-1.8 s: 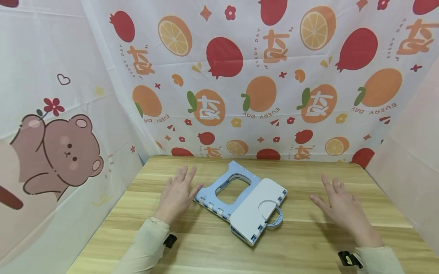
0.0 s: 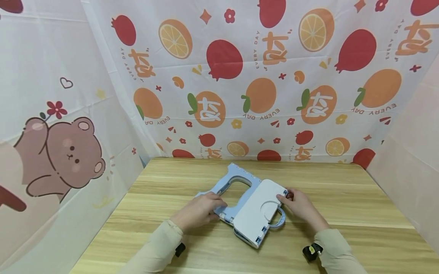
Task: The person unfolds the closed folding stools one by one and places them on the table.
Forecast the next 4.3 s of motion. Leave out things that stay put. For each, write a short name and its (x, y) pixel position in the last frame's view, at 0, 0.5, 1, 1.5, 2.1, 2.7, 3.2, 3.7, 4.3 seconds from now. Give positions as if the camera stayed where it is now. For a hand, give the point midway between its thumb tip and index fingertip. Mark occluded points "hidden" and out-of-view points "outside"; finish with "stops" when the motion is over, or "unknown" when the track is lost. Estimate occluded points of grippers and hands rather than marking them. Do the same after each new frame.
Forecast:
light blue folding stool: (249, 204) (254, 205) (260, 203) (266, 199) (269, 193) (267, 188) (263, 187) (259, 185) (258, 186)
left hand: (211, 214) (216, 219) (225, 220) (233, 219) (239, 216) (243, 215) (246, 213) (251, 212) (250, 214)
right hand: (269, 195) (274, 194) (280, 185) (288, 173) (290, 159) (282, 150) (269, 152) (257, 161) (255, 195)

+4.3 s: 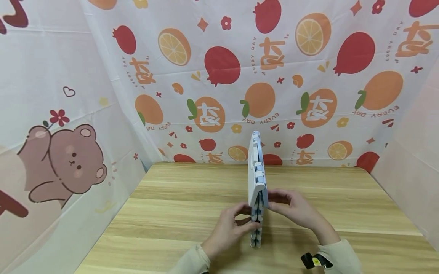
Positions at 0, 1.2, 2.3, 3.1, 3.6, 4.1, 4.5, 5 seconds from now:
left hand: (249, 219) (243, 219) (229, 217) (225, 218) (223, 218) (219, 211) (215, 172) (232, 168)
right hand: (254, 199) (251, 211) (266, 214) (270, 216) (268, 213) (271, 207) (280, 174) (260, 170)

